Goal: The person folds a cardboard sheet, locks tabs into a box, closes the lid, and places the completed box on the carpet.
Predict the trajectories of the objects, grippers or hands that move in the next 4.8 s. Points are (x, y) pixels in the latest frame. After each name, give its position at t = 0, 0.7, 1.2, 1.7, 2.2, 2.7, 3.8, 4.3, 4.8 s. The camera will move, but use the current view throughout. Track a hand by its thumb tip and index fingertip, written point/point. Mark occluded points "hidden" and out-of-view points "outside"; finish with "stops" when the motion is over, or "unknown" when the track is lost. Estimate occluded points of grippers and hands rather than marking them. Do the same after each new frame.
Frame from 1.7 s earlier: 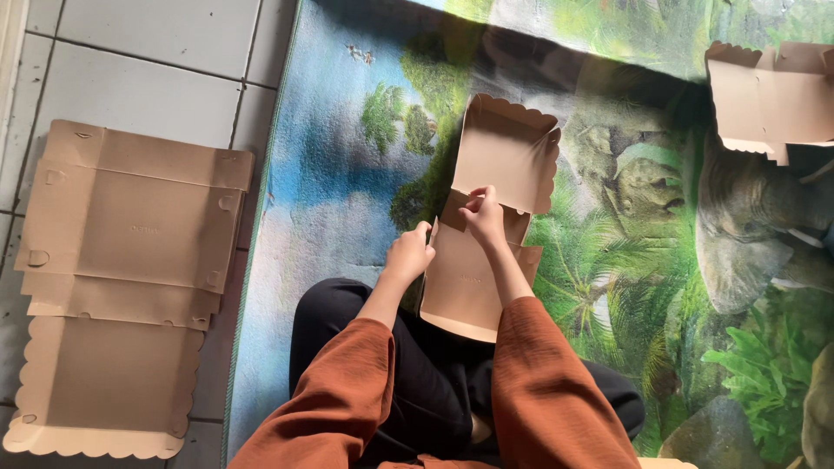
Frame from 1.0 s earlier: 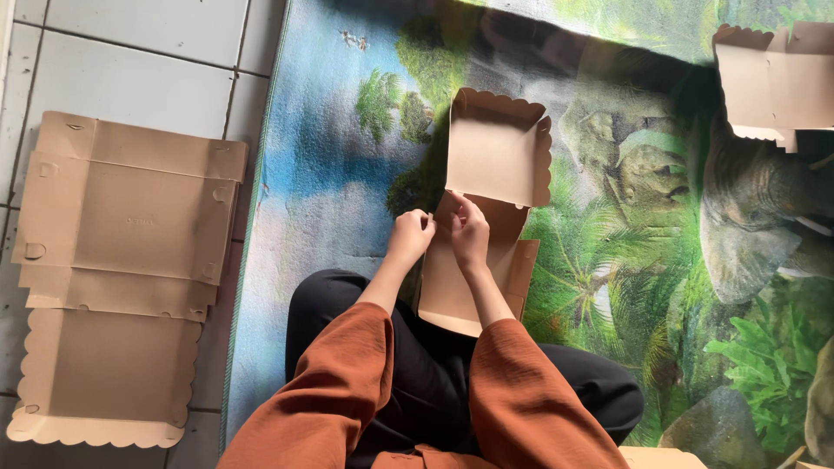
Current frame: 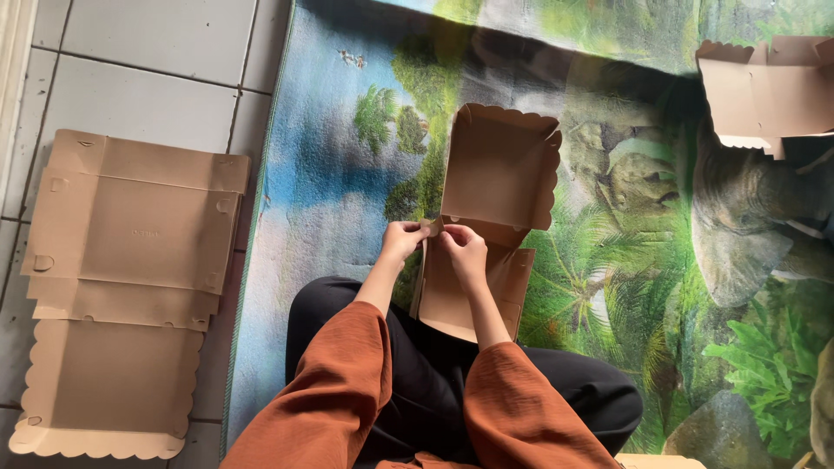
left hand: (432, 228)/(424, 225) (434, 231)/(421, 227) (435, 227)/(426, 227) (430, 237)/(425, 232) (433, 240)/(425, 234) (440, 239)/(427, 242) (434, 238)/(423, 238) (424, 242)/(421, 252) (437, 237)/(424, 237)
right hand: (441, 233)/(444, 224) (445, 225)/(441, 226) (441, 227)/(438, 225) (436, 235)/(438, 234) (435, 241)/(440, 236) (435, 243)/(436, 238) (441, 240)/(442, 239) (548, 309)/(549, 299) (511, 299)/(525, 289)

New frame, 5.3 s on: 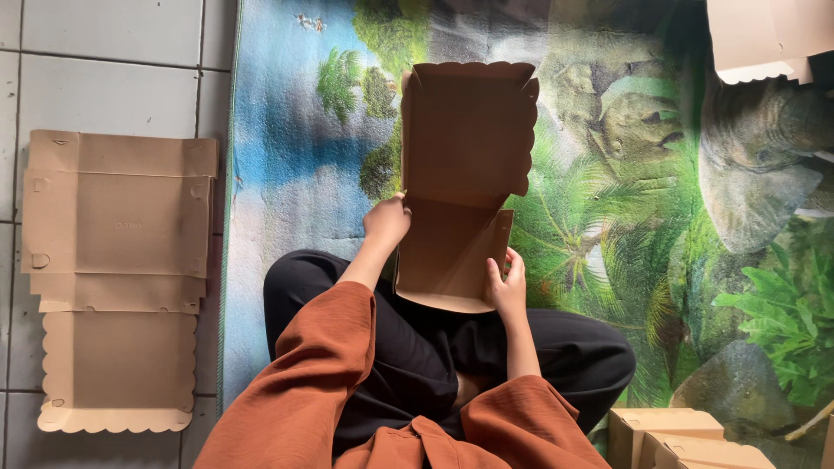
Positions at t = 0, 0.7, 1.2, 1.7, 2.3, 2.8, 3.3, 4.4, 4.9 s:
left hand: (406, 210)/(402, 202) (418, 220)/(382, 191) (445, 295)/(448, 286) (444, 305)/(447, 294) (476, 244)/(475, 226) (496, 216)/(492, 210) (494, 224)/(492, 222) stops
right hand: (489, 260)/(506, 248) (494, 263)/(509, 251) (504, 271)/(511, 262) (497, 274)/(506, 261) (509, 234)/(513, 231) (507, 222)/(504, 224) (507, 220)/(502, 222) (495, 214)/(494, 221) (499, 212)/(498, 221)

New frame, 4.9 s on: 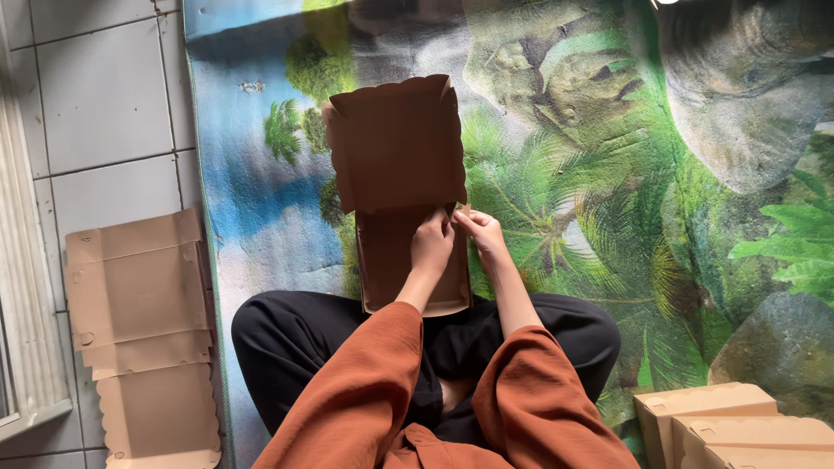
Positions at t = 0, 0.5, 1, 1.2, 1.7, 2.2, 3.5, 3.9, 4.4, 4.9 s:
brown cardboard box with scalloped lid: (404, 197) (403, 197) (403, 197) (401, 199) (400, 200) (402, 200) (414, 201) (407, 201) (416, 244) (403, 280)
left hand: (448, 225)/(447, 225) (449, 227)/(448, 227) (452, 233)/(445, 215) (448, 213)/(446, 211) (452, 218)/(449, 213) (450, 212)/(449, 211) (373, 277)/(350, 258) (373, 271)/(370, 269) (365, 288)/(331, 253) (368, 315)/(364, 317)
right hand: (447, 213)/(452, 221) (453, 216)/(458, 220) (452, 218)/(458, 223) (451, 218)/(458, 222) (454, 217)/(466, 223) (452, 216)/(467, 212) (465, 208)/(480, 218) (442, 121)/(458, 95) (488, 261)/(465, 236) (495, 301)/(506, 286)

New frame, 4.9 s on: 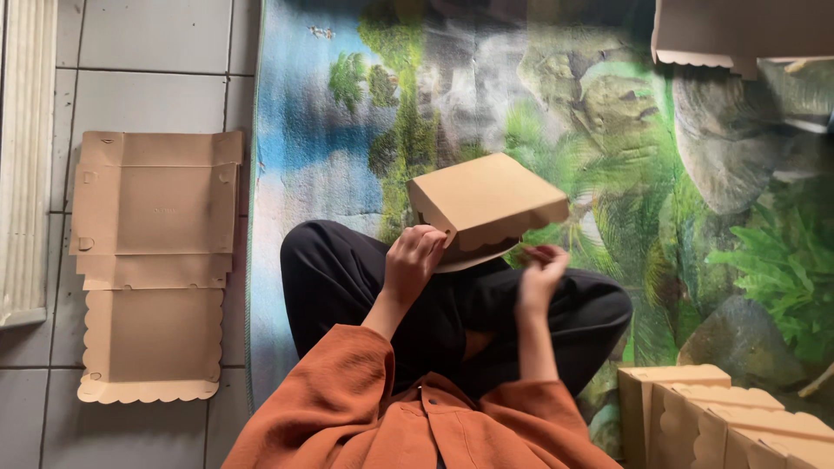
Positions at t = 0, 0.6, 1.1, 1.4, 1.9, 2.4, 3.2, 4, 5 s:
brown cardboard box with scalloped lid: (485, 208) (490, 213) (489, 213) (488, 213) (485, 211) (483, 211) (489, 204) (469, 208) (423, 182)
left hand: (444, 237)/(440, 238) (450, 244)/(454, 242) (451, 241)/(455, 240) (450, 240)/(453, 241) (455, 239)/(452, 243) (452, 243)/(452, 240) (460, 233)/(465, 229) (435, 239)/(433, 233) (453, 239)/(446, 236)
right hand: (531, 259)/(545, 245) (474, 254)/(474, 247) (469, 253)/(473, 242) (467, 253)/(470, 244) (466, 246)/(468, 241) (461, 249)/(468, 251) (468, 244)/(475, 249) (554, 198)/(532, 201) (467, 233)/(467, 224)

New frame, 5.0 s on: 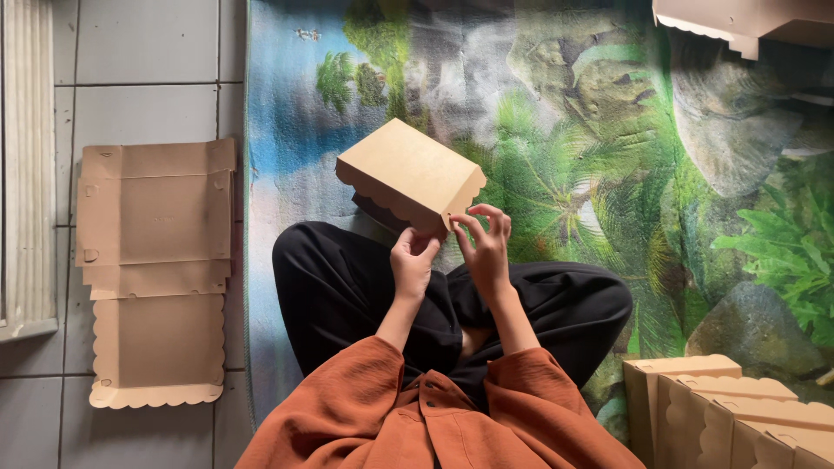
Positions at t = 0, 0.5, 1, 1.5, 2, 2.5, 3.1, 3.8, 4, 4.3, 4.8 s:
right hand: (455, 228)/(454, 219) (451, 220)/(451, 218) (451, 222)/(455, 221) (450, 227)/(455, 226) (445, 233)/(454, 232) (449, 231)/(455, 230) (454, 226)/(458, 225) (453, 231)/(451, 229) (454, 229)/(452, 224) (455, 228)/(454, 224) (451, 244)/(446, 235)

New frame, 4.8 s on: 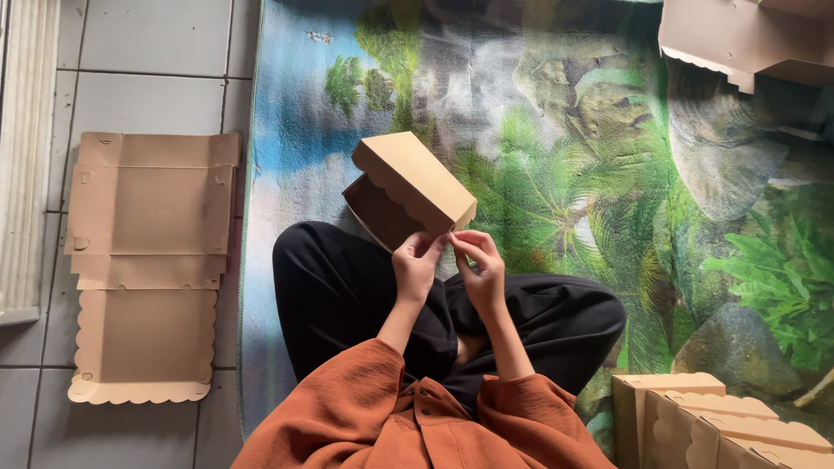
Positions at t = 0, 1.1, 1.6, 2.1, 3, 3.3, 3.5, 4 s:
brown cardboard box with scalloped lid: (409, 191) (449, 194) (454, 199) (458, 189) (455, 178) (454, 180) stops
left hand: (449, 235)/(444, 238) (395, 200)/(383, 198) (404, 208)/(391, 203) (410, 206)/(397, 204) (410, 208)/(394, 202) (415, 208)/(393, 202) (417, 210)/(401, 205) (416, 222)/(394, 214)
right hand: (453, 249)/(449, 240) (479, 249)/(489, 232) (481, 256)/(494, 235) (478, 257)/(506, 209) (478, 231)/(502, 202) (475, 233)/(502, 202) stops

